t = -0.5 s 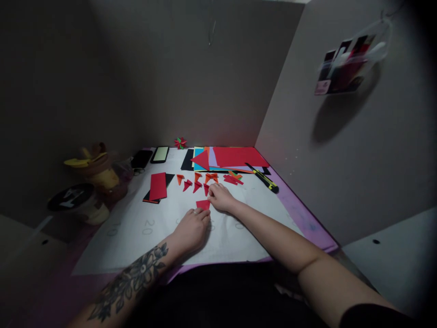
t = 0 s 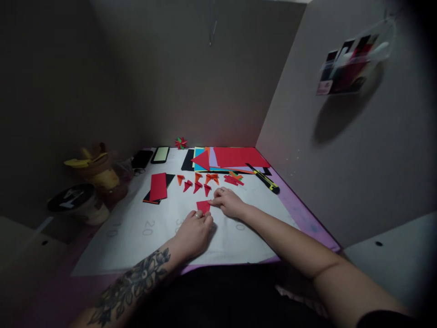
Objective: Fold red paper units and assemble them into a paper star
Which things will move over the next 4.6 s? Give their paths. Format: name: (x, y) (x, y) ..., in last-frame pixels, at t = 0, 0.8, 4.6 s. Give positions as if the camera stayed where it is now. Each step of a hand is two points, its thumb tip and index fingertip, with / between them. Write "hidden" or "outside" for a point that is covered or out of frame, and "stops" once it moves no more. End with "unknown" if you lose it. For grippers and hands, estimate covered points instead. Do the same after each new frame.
left hand: (206, 230)/(211, 221) (192, 214)/(196, 211) (196, 194)/(199, 194)
right hand: (214, 205)/(208, 206) (217, 212)/(207, 213) (218, 220)/(210, 225)

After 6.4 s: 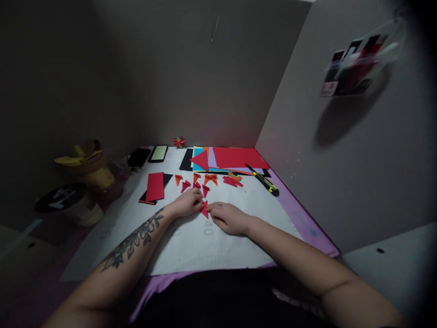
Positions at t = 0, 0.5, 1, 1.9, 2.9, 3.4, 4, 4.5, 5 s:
small red folding paper: (205, 209) (205, 208) (204, 208) (202, 208) (205, 210) (198, 192) (198, 199) stops
left hand: (203, 204)/(201, 207) (203, 204)/(202, 208) (201, 204)/(200, 206) (194, 202)/(195, 194) (198, 208)/(200, 208) (197, 197)/(193, 191) (195, 200)/(195, 205) (197, 194)/(198, 200) (199, 193)/(198, 202)
right hand: (215, 220)/(212, 223) (215, 221)/(205, 218) (213, 221)/(206, 222) (213, 222)/(205, 222) (215, 225)/(213, 230) (205, 196)/(206, 201) (204, 201)/(206, 198) (208, 198)/(207, 196) (206, 200)/(204, 201)

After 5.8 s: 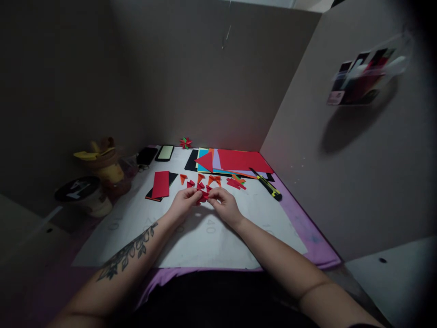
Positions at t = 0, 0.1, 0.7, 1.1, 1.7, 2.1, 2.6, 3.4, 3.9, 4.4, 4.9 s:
left hand: (204, 191)/(203, 197) (204, 191)/(204, 197) (207, 197)/(205, 201) (204, 196)/(202, 200) (202, 195)/(201, 199) (206, 195)/(207, 189) (205, 197)/(205, 195) (200, 203)/(206, 205) (205, 198)/(202, 197) (206, 197)/(201, 192) (208, 198)/(205, 193)
right hand: (209, 198)/(209, 198) (210, 196)/(210, 196) (208, 197)/(213, 193) (209, 197)/(216, 191) (209, 203)/(206, 200) (212, 193)/(213, 192) (211, 195)/(211, 193) (210, 200)/(210, 202) stops

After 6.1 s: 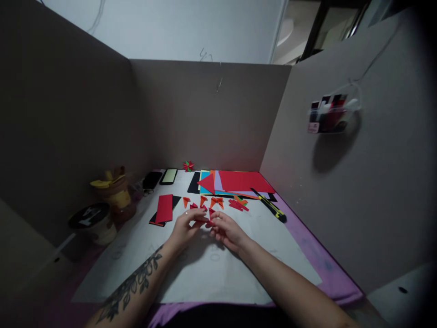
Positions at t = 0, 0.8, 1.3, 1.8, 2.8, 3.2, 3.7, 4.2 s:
small red folding paper: (207, 221) (190, 208) (198, 219) (197, 216) (199, 212) stops
left hand: (203, 222)/(205, 215) (198, 211)/(196, 213) (197, 216)/(193, 214) (194, 214)/(194, 211) (196, 217)/(195, 218) (199, 213)/(193, 215) (202, 219)/(197, 210) (201, 217)/(195, 213)
right hand: (211, 220)/(212, 219) (197, 212)/(199, 207) (202, 211)/(202, 208) (203, 217)/(200, 213) (202, 215)/(203, 215) (204, 211)/(210, 212) (204, 215)/(209, 213) (206, 214)/(213, 209)

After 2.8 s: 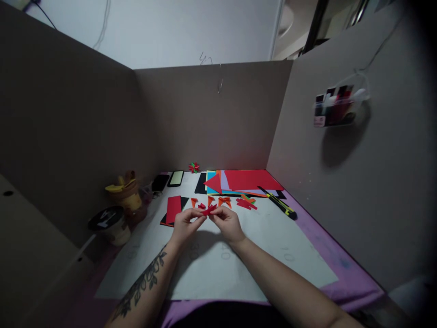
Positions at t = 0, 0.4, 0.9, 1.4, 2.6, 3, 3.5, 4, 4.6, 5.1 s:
right hand: (210, 215)/(211, 215) (213, 211)/(218, 211) (212, 215)/(217, 213) (214, 213)/(221, 209) (213, 215)/(214, 212) (214, 220)/(206, 211) (216, 217)/(208, 208) (212, 214)/(210, 215) stops

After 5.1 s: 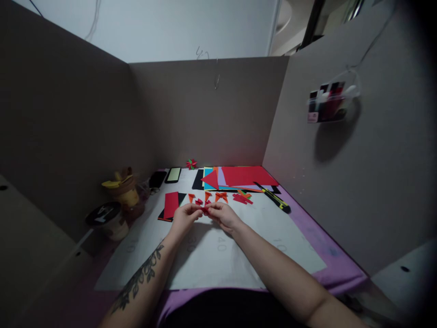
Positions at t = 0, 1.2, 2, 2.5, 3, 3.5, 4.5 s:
small red folding paper: (205, 210) (207, 212) (206, 213) (205, 213) (205, 222) (202, 221) (204, 215)
left hand: (204, 211)/(203, 209) (207, 214)/(206, 214) (204, 210)/(202, 214) (207, 215)/(203, 211) (206, 229)/(205, 215) (206, 225)/(202, 217) (203, 211)/(201, 217)
right hand: (207, 209)/(207, 207) (209, 212)/(208, 213) (209, 211)/(207, 208) (210, 211)/(212, 210) (210, 222)/(209, 217) (206, 221)/(206, 224) (205, 218)/(205, 223)

